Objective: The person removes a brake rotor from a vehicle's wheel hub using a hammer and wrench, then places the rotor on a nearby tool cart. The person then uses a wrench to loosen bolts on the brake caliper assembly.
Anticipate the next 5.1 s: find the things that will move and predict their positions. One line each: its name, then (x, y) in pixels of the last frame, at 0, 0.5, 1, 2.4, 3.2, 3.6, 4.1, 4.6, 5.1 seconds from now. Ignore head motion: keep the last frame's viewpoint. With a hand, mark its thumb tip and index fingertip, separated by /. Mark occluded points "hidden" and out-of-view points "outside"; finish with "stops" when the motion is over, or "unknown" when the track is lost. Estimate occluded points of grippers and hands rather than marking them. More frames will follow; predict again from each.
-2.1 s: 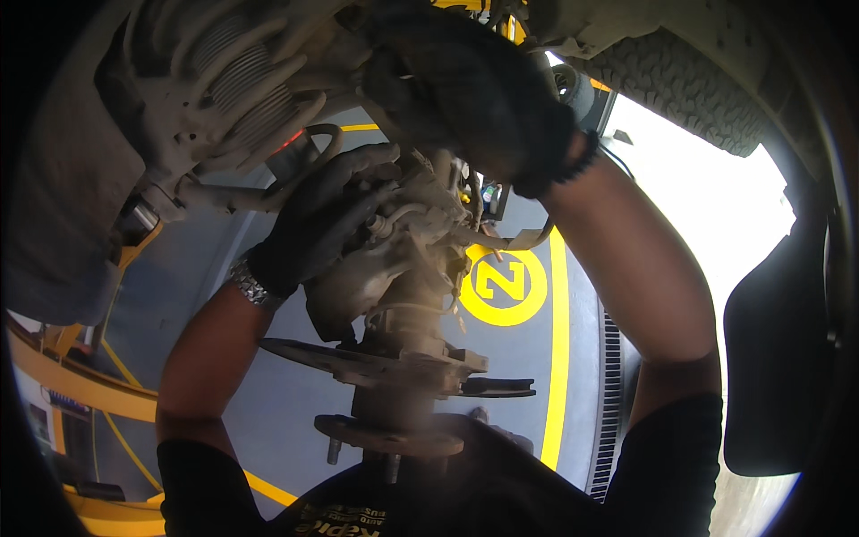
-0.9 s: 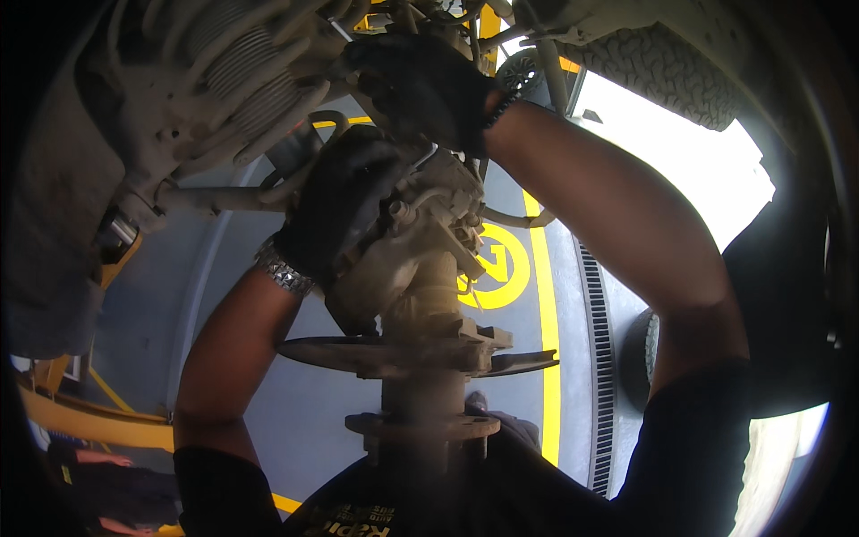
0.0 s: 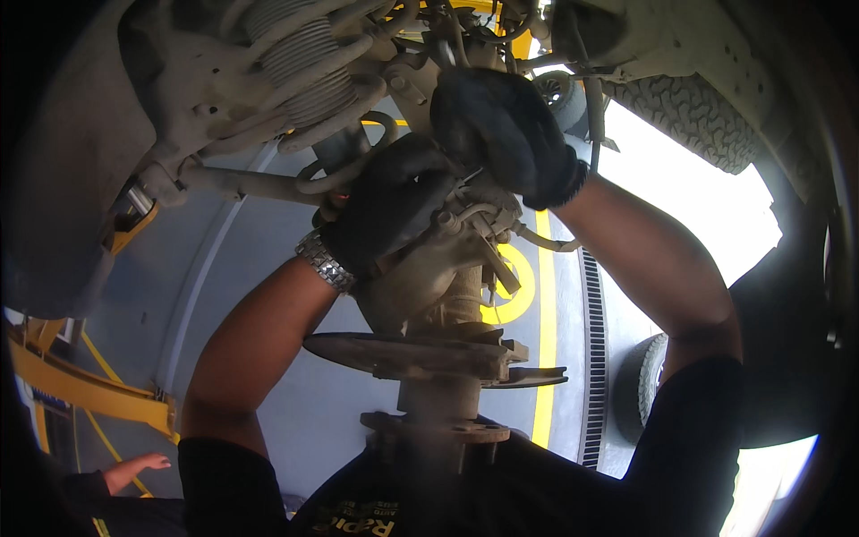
L-shaped silver hex wrench: (471, 176) hidden hidden hidden (532, 267) (533, 264) (563, 281) (583, 274) (547, 263)
left hand: (446, 185)/(452, 178) (501, 196)/(491, 185) (488, 189)/(479, 162) (557, 317)/(561, 235) (523, 310)/(540, 257) (534, 332)/(545, 266) (525, 323)/(548, 263) (513, 338)/(539, 268) (506, 333)/(512, 262)
right hand: (448, 126)/(423, 79) (402, 83)/(378, 54) (345, 77)/(324, 64) (524, 165)/(528, 163) (592, 113)/(549, 71) (617, 158)/(510, 118) (665, 350)/(631, 341) (592, 314)/(596, 278) (575, 319)/(560, 286)

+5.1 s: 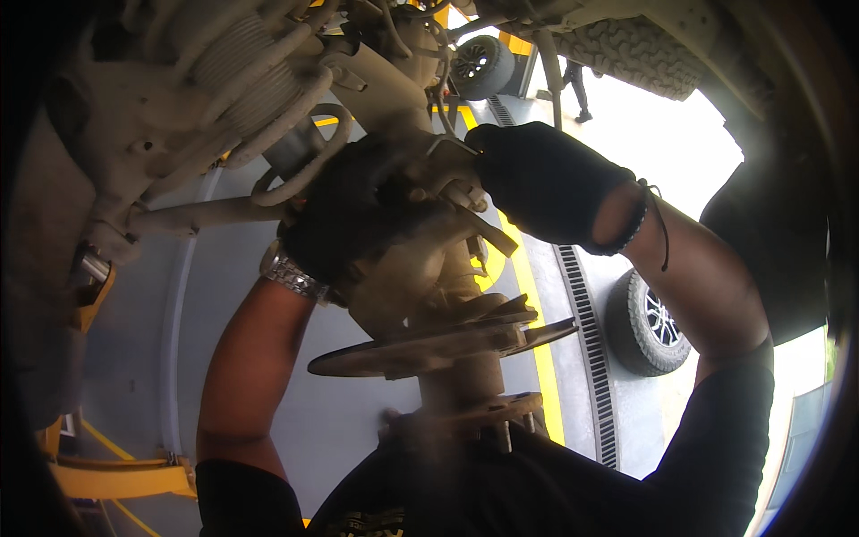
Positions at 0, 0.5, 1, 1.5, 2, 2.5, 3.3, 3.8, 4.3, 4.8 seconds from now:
L-shaped silver hex wrench: (459, 144) (453, 141) (537, 70) (461, 95) (451, 94) (467, 92) (436, 132) (428, 139) (466, 121) (420, 120)
left hand: (442, 214)/(429, 153) (438, 213)/(425, 131) (420, 184)/(423, 129) (430, 141)/(430, 123) (433, 129)/(413, 129) (426, 133)/(422, 110) (510, 58)/(489, 44) (518, 73)/(493, 58) (531, 81)/(508, 65) (454, 43)/(447, 28)
right hand: (503, 186)/(480, 164) (494, 166)/(474, 145) (544, 49)/(530, 19) (492, 29)/outside (480, 62)/(458, 49) (488, 51)/(483, 46) (498, 145)/(477, 135) (480, 127)/(443, 120) (568, 91)/(566, 75) (537, 82)/(506, 66)

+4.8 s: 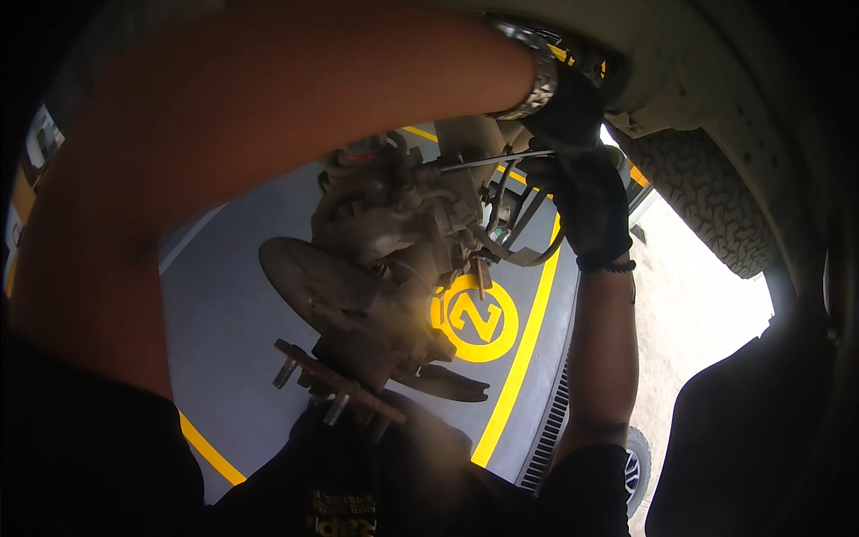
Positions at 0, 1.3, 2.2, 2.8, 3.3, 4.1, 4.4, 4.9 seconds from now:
L-shaped silver hex wrench: (495, 160) (539, 155) (560, 165) (550, 168) (502, 159) (520, 172) (526, 176) (531, 177)
dusty brake caliper with hose: (439, 199) (439, 199) (439, 199) (439, 199) (439, 199) (470, 190) (455, 201) (440, 230)
left hand: (564, 123)/(564, 107) (472, 190)/(501, 182) (488, 181)/(516, 171) (491, 185)/(503, 174) (607, 151)/(599, 162) (601, 192)/(582, 189) (585, 151)/(559, 140) (576, 163)/(556, 158)
right hand: (587, 165)/(571, 144) (618, 138)/(628, 134) (613, 137)/(596, 171) (597, 170)/(586, 174) (625, 164)/(602, 160) (485, 189)/(480, 162) (461, 188)/(461, 166) (484, 182)/(476, 164)

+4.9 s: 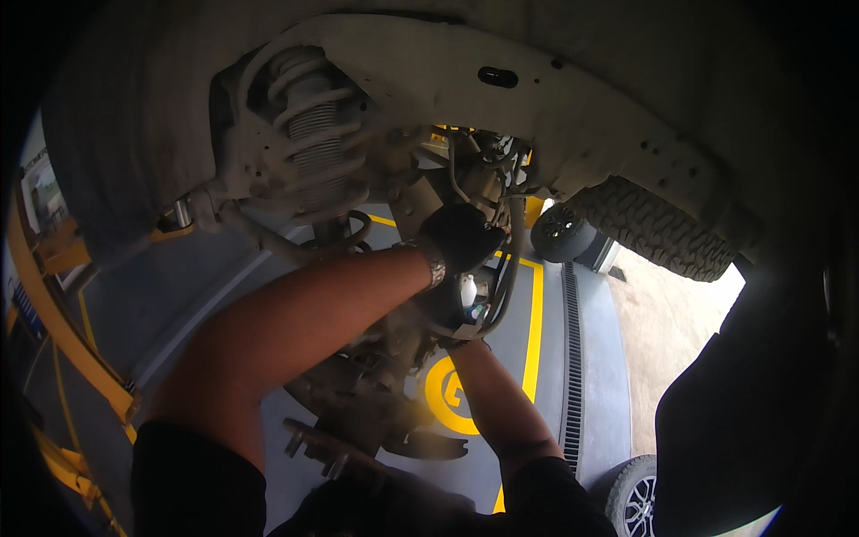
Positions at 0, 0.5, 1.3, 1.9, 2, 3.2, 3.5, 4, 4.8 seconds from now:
L-shaped silver hex wrench: (474, 259) (478, 259) (449, 256) (426, 261) (425, 265) (420, 134) hidden hidden (307, 301)
dusty brake caliper with hose: (405, 318) (420, 311) (413, 309) (388, 302) (391, 305) (389, 296) (382, 292) (426, 269) (429, 275)
left hand: (511, 236)/(494, 235) (504, 230)/(505, 221) (498, 248)/(464, 245) (470, 247)/(468, 225) (467, 246)/(466, 226) (409, 191)/(439, 158) (306, 318)/(319, 321) (337, 316)/(345, 314) (309, 327)/(325, 315)
right hand: (439, 268)/(432, 251) (415, 288)/(418, 258) (408, 281)/(398, 270) (406, 330)/(381, 287) (407, 331)/(382, 289) (425, 315)/(422, 258) (408, 324)/(406, 267) (439, 299)/(449, 240) (410, 276)/(407, 240)

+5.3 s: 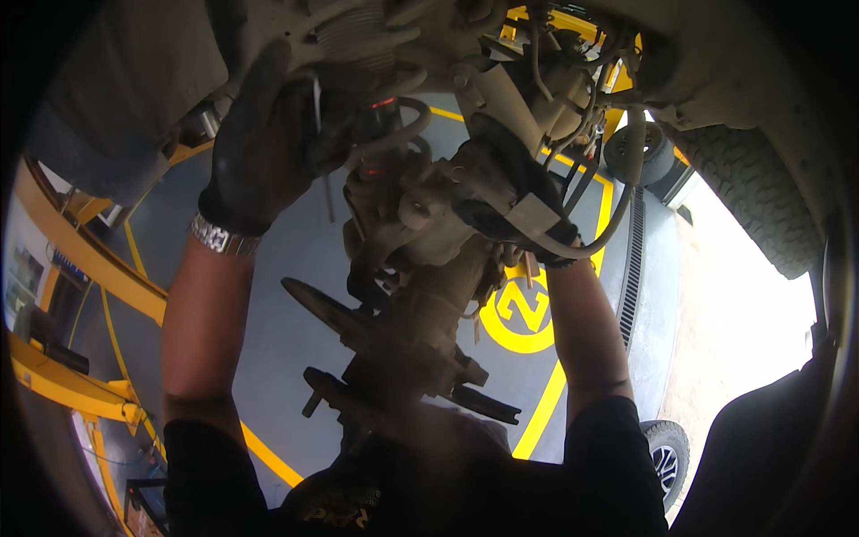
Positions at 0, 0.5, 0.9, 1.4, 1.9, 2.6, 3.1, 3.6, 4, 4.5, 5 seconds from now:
L-shaped silver hex wrench: (322, 148) (507, 83) (496, 99) (496, 120) (501, 127) (501, 119) (494, 123) (488, 116) (478, 133) (533, 125) (542, 138)
dusty brake caliper with hose: (466, 183) (485, 202) (481, 206) (467, 206) (473, 206) (479, 204) (471, 187) (462, 196) (470, 192) (475, 204) (480, 220)
left hand: (292, 84)/(345, 90) outside/(521, 16) outside/(575, 61) (572, 37)/(576, 84) (573, 53)/(575, 81) (568, 79)/(560, 67) (567, 123)/(593, 95) (603, 86)/(574, 93) (559, 87)/(553, 81) (602, 104)/(588, 115) (605, 107)/(597, 79)
right hand: (463, 206)/(468, 137) (464, 237)/(519, 136) (473, 251)/(518, 128) (461, 238)/(500, 131) (469, 227)/(488, 157) (472, 225)/(489, 154) (467, 201)/(467, 150) (452, 207)/(459, 163) (462, 208)/(472, 141) (467, 230)/(471, 149) (484, 233)/(481, 177)

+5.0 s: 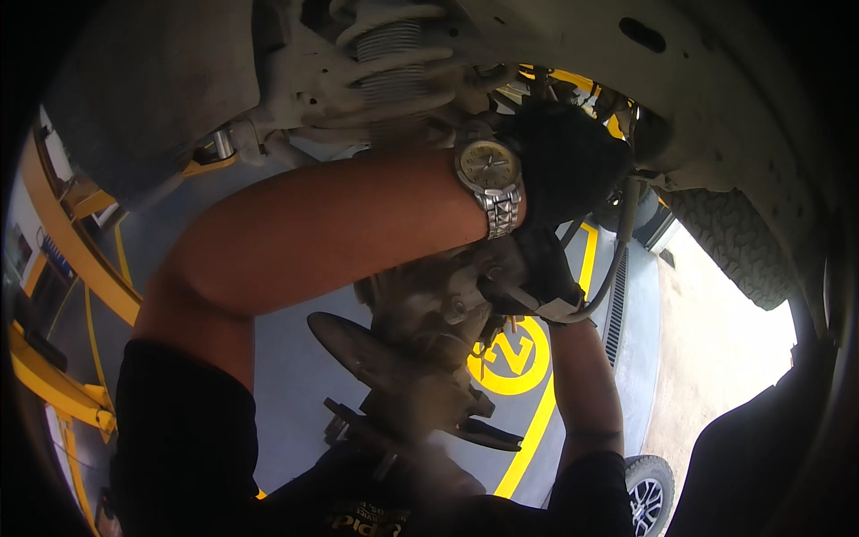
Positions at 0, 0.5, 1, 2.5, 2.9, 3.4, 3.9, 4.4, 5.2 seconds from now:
L-shaped silver hex wrench: (548, 202) (554, 213) (555, 208) (555, 218) (560, 206) (531, 189) (550, 180) (567, 197) (555, 200)
dusty brake caliper with hose: (490, 271) (510, 265) (492, 271) (494, 278) (470, 259) (487, 264) (489, 256) (494, 267) (493, 260)
left hand: (604, 177)/(599, 152) (626, 201)/(617, 208) (629, 186)/(624, 205) (623, 156)/(622, 177) (577, 204)/(601, 184) (565, 175)/(563, 176) (555, 201)/(548, 190) (541, 220)/(541, 207) (487, 228)/(493, 206)
right hand: (492, 282)/(494, 234) (494, 289)/(496, 233) (494, 292)/(498, 220) (482, 295)/(490, 226) (472, 273)/(481, 214) (479, 278)/(506, 226) (488, 272)/(487, 236) (487, 281)/(487, 238) (496, 269)/(518, 197)

